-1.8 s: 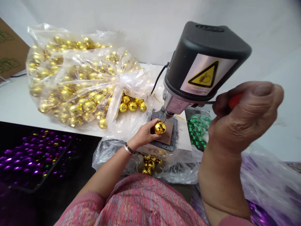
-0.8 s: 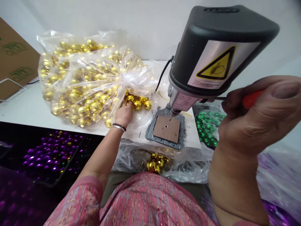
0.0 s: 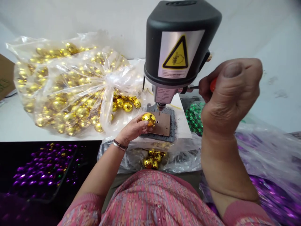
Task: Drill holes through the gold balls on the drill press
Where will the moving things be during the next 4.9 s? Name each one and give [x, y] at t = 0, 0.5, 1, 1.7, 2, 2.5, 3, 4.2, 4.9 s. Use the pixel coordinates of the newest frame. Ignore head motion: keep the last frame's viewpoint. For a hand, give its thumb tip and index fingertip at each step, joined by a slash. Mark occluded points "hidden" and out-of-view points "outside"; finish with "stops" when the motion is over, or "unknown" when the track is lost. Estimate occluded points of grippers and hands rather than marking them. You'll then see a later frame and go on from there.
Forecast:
drill press lever with red handle: [213, 85] [218, 46] [220, 44] [219, 102] [211, 113] [198, 113] [193, 116] [211, 91] [213, 87]
gold ball: [149, 120] [153, 118] [159, 119] [159, 119] [160, 119] [160, 119] [160, 119] [147, 163] [147, 163]
gold ball: [127, 107] [127, 107] [127, 107] [127, 107] [127, 107] [127, 107] [127, 107] [128, 107] [141, 117]
left hand: [150, 121]/[151, 116] [157, 119]/[152, 114] [161, 125]/[159, 113] [161, 125]/[159, 117] [161, 125]/[160, 117] [161, 126]/[160, 114] [161, 126]/[160, 115] [128, 106]/[125, 103] [140, 119]/[144, 112]
right hand: [235, 62]/[211, 80] [235, 2]/[219, 40] outside/[214, 48] [206, 99]/[200, 100] [196, 111]/[191, 108] [191, 115]/[189, 112] [191, 119]/[189, 118] [232, 71]/[211, 82] [235, 63]/[210, 79]

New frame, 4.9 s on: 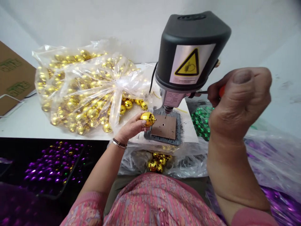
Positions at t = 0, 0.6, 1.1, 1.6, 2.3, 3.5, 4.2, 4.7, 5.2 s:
drill press lever with red handle: [222, 92] [228, 77] [225, 86] [220, 117] [206, 119] [223, 91] [221, 96] [227, 71] [226, 53]
gold ball: [148, 119] [160, 121] [164, 122] [164, 122] [165, 122] [150, 154] [146, 168] stops
gold ball: [122, 110] [122, 110] [122, 110] [122, 110] [122, 110] [122, 110] [133, 117] [153, 118] [160, 121]
left hand: [147, 121]/[151, 114] [163, 126]/[161, 116] [166, 128]/[164, 115] [166, 128]/[164, 115] [167, 129]/[167, 120] [147, 134]/[148, 122] [136, 118]/[132, 113] [157, 121]/[155, 115] [163, 126]/[160, 115]
right hand: [244, 71]/[219, 84] [257, 43]/[237, 73] [246, 65]/[223, 82] [204, 112]/[199, 112] [201, 120]/[196, 122] [249, 73]/[220, 82] [238, 82]/[223, 87] [249, 38]/[232, 67] [246, 16]/[225, 52]

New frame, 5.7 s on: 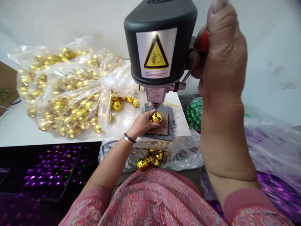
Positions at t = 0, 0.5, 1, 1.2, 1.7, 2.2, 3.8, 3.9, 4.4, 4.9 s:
drill press lever with red handle: [203, 42] [201, 110] [196, 116] [189, 112] [186, 111] [197, 86] [204, 41] [204, 41] [203, 60] [200, 113]
gold ball: [157, 118] [156, 118] [156, 118] [156, 118] [156, 119] [140, 164] hidden hidden hidden hidden
gold ball: [117, 105] [117, 105] [117, 105] [117, 105] [117, 105] [117, 105] [151, 115] [152, 116] [156, 118] [156, 118]
left hand: [158, 125]/[156, 110] [158, 125]/[157, 113] [159, 125]/[158, 114] [159, 125]/[158, 114] [158, 125]/[158, 115] [129, 119]/[131, 114] [154, 119]/[152, 110] [155, 121]/[154, 110] [157, 125]/[157, 112] [157, 125]/[158, 113]
right hand: outside/[203, 41] [188, 106]/[182, 106] [185, 112]/[182, 111] [184, 113]/[182, 114] [192, 104]/[186, 106] [214, 66]/[200, 79] outside/[205, 40] outside/[203, 39] [214, 27]/[203, 59] [182, 109]/[181, 107]

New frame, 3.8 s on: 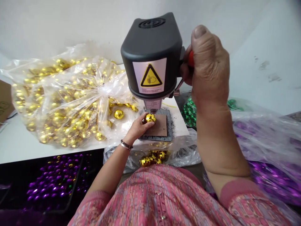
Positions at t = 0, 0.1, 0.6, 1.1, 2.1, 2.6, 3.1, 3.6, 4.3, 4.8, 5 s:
drill press lever with red handle: [191, 58] [191, 58] [191, 75] [194, 118] [184, 120] [188, 106] [188, 109] [189, 92] [192, 75] [194, 117] [192, 120]
gold ball: [150, 119] [151, 119] [155, 121] [155, 121] [155, 121] [151, 153] hidden hidden hidden hidden hidden
gold ball: [119, 114] [119, 114] [119, 114] [119, 114] [119, 114] [119, 114] [127, 118] [145, 122] [155, 121] stops
left hand: [153, 122]/[151, 113] [155, 124]/[152, 113] [157, 127]/[156, 115] [157, 127]/[156, 116] [158, 128]/[157, 117] [139, 130]/[139, 121] [131, 119]/[128, 116] [149, 123]/[147, 115] [157, 127]/[156, 115] [158, 128]/[157, 117] [158, 128]/[157, 117]
right hand: [199, 24]/[191, 57] [200, 24]/[190, 55] [197, 52]/[191, 73] [178, 115]/[177, 114] [182, 119]/[178, 120] [197, 96]/[187, 100] [194, 101]/[186, 102] [200, 73]/[187, 88] [206, 47]/[193, 74] [180, 113]/[177, 113] [177, 115]/[176, 115]

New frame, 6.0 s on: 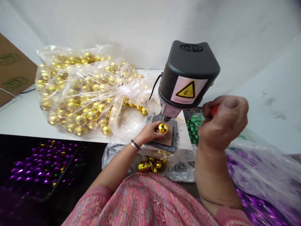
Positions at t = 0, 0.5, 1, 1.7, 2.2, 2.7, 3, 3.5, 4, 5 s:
drill press lever with red handle: [214, 110] [217, 106] [215, 112] [221, 88] [222, 81] [212, 116] [213, 132] [206, 135] [194, 133] [213, 115]
gold ball: [163, 129] [143, 161] hidden hidden hidden hidden hidden hidden hidden hidden
gold ball: [144, 112] [144, 112] [141, 111] [159, 124] [164, 128] [164, 127] [164, 128] [163, 128] [163, 129] [166, 177]
left hand: [164, 136]/[164, 126] [141, 115]/[142, 113] [145, 114]/[142, 112] [160, 129]/[157, 121] [161, 135]/[160, 124] [162, 135]/[161, 124] [162, 135]/[161, 124] [162, 136]/[161, 124] [162, 136]/[162, 124] [128, 122]/[129, 115]
right hand: [225, 105]/[209, 110] [236, 93]/[213, 101] [226, 103]/[206, 107] [241, 68]/[218, 90] [249, 51]/[217, 81] [216, 108]/[209, 110] [201, 128]/[197, 126] [194, 132]/[192, 133] [192, 134]/[190, 135] [221, 108]/[207, 111]

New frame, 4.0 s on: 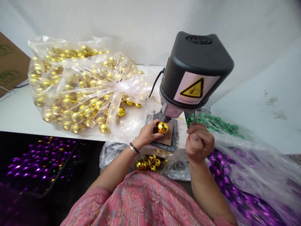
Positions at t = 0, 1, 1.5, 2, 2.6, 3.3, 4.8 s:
drill press lever with red handle: [196, 133] [219, 115] [217, 116] [222, 100] [228, 79] [227, 76] [201, 132]
gold ball: [163, 128] [166, 180] hidden hidden hidden hidden hidden
gold ball: [121, 112] [121, 112] [130, 115] [140, 120] [153, 123] [162, 125] [163, 127]
left hand: [162, 134]/[161, 123] [126, 120]/[128, 113] unknown
right hand: [194, 135]/[192, 135] [229, 108]/[212, 110] [224, 111]/[212, 109] unknown

